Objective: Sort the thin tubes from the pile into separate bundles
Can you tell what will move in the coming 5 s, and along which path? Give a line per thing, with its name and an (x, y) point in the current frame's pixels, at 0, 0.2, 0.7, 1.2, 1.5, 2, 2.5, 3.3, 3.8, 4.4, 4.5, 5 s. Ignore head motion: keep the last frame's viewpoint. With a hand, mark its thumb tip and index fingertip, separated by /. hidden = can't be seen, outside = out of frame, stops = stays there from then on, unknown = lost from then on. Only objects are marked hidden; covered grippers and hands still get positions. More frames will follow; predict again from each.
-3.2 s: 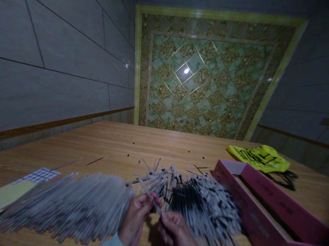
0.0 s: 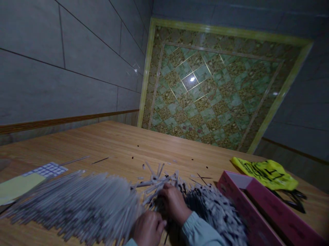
translucent tube with black tip: hidden hidden hidden (168, 218) (172, 218) (172, 220) (165, 208) (116, 174) (105, 186) (109, 184) stops
translucent plastic tube: hidden hidden hidden hidden hidden hidden hidden hidden hidden (171, 197) (171, 197) (159, 201)
left hand: (162, 220)/(162, 228) (163, 222)/(163, 229) (163, 222)/(163, 230) (164, 205)/(166, 210) (171, 211)/(170, 215) (176, 226)/(169, 218) (169, 210)/(160, 208) (112, 186)/(109, 185) (101, 189)/(98, 189) (157, 197)/(159, 201) (160, 201)/(163, 202) (164, 200)/(166, 195)
right hand: (162, 199)/(158, 200) (159, 195)/(157, 195) (165, 192)/(161, 194) (166, 209)/(170, 204) (172, 209)/(175, 201) (173, 209)/(174, 202) (180, 205)/(177, 219) (170, 214)/(170, 212) (166, 214)/(160, 212) (180, 203)/(180, 198) (183, 204)/(186, 201) (174, 212)/(172, 214)

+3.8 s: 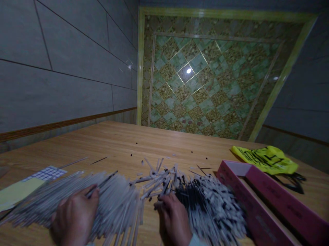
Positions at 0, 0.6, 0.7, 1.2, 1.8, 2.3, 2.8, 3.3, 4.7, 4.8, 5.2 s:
translucent plastic tube: hidden (167, 190) (168, 191) (155, 194) (151, 195) (151, 195) (150, 194) (150, 195) (148, 197) stops
left hand: (98, 188)/(95, 188) (153, 191)/(156, 195) (157, 195)/(159, 196) (160, 194)/(163, 188) (155, 192)/(160, 195) (155, 193)/(160, 196) (155, 192)/(159, 197) (155, 193)/(159, 195) (149, 190)/(151, 193) stops
right hand: (164, 206)/(158, 205) (176, 196)/(176, 191) (179, 196)/(182, 193) (170, 204)/(169, 206) (165, 208)/(164, 220) (162, 212)/(164, 215) (166, 207)/(162, 219) (163, 211)/(163, 214) (171, 204)/(161, 215) (174, 199)/(159, 213) (174, 199)/(153, 218)

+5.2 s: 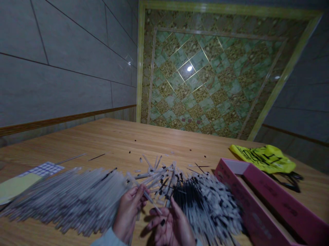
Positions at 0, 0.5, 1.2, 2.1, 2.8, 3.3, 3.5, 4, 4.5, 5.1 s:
translucent plastic tube: (144, 194) (144, 192) (150, 202) (152, 192) (149, 193) (150, 194) (151, 198) (150, 195) (151, 205) (151, 198)
thin black refill rod: hidden (156, 220) (179, 195) hidden hidden hidden hidden hidden hidden hidden
left hand: (146, 186)/(148, 192) (147, 186)/(145, 182) (149, 204)/(154, 193) (151, 192)/(153, 189) (156, 196)/(157, 198) (156, 194)/(156, 198) (154, 196)/(154, 196) (156, 195)/(156, 199) (153, 199)/(153, 200) (155, 196)/(156, 200)
right hand: (171, 196)/(150, 214) outside (178, 192)/(176, 194) (169, 197)/(170, 204) (158, 209)/(156, 223) (154, 213)/(153, 220) (162, 212)/(153, 227) (153, 214)/(154, 221) (163, 221)/(154, 236) (158, 214)/(158, 231)

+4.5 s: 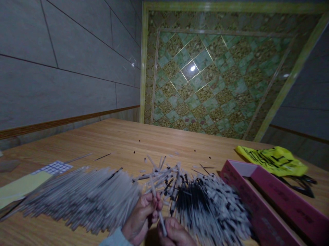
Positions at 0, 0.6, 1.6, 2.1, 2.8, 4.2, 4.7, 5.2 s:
translucent plastic tube: (158, 206) (157, 198) (157, 204) (136, 185) hidden hidden hidden hidden
translucent plastic tube: hidden hidden hidden hidden (172, 200) (143, 211) hidden hidden
left hand: (159, 199)/(159, 201) (162, 197)/(162, 201) (159, 200)/(159, 204) (149, 186)/(150, 191) (170, 216)/(169, 221) unknown
right hand: (170, 223)/(161, 237) (165, 215)/(165, 232) (169, 217)/(156, 238) (160, 228)/(165, 236) (169, 199)/(172, 209) (145, 204)/(143, 198) (206, 174)/(204, 171) (218, 184)/(215, 182)

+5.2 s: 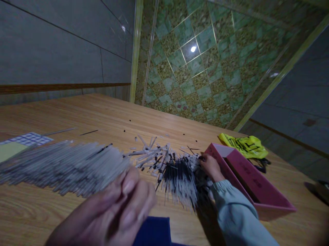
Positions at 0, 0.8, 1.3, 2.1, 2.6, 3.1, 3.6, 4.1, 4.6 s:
translucent tube with black core: hidden (139, 164) (153, 172) (150, 166) (147, 168) (143, 166) (149, 170) (155, 168) (155, 170)
right hand: (202, 161)/(199, 159) (144, 163)/(141, 164) (161, 159)/(167, 150) (168, 165)/(169, 167) (158, 178)/(151, 186) (151, 179)/(152, 190) (167, 168)/(166, 170) (171, 165)/(170, 165) (166, 167)/(165, 169)

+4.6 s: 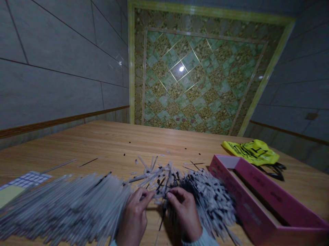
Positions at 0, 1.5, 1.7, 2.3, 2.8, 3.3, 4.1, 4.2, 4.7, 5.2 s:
left hand: (140, 209)/(158, 190) (140, 212)/(158, 195) (140, 213)/(158, 196) (141, 212)/(158, 196) (145, 210)/(159, 198) (147, 209)/(158, 208) (152, 205)/(158, 201) (152, 205)/(158, 202) (147, 203)/(153, 209) (146, 204)/(153, 209)
right hand: (167, 193)/(167, 195) (168, 197)/(167, 197) (167, 199)/(167, 195) (167, 198)/(166, 199) (169, 198)/(167, 197) (170, 199)/(168, 200) (169, 193)/(171, 205) (168, 195)/(170, 206) (175, 189)/(175, 194) (165, 201)/(167, 199)

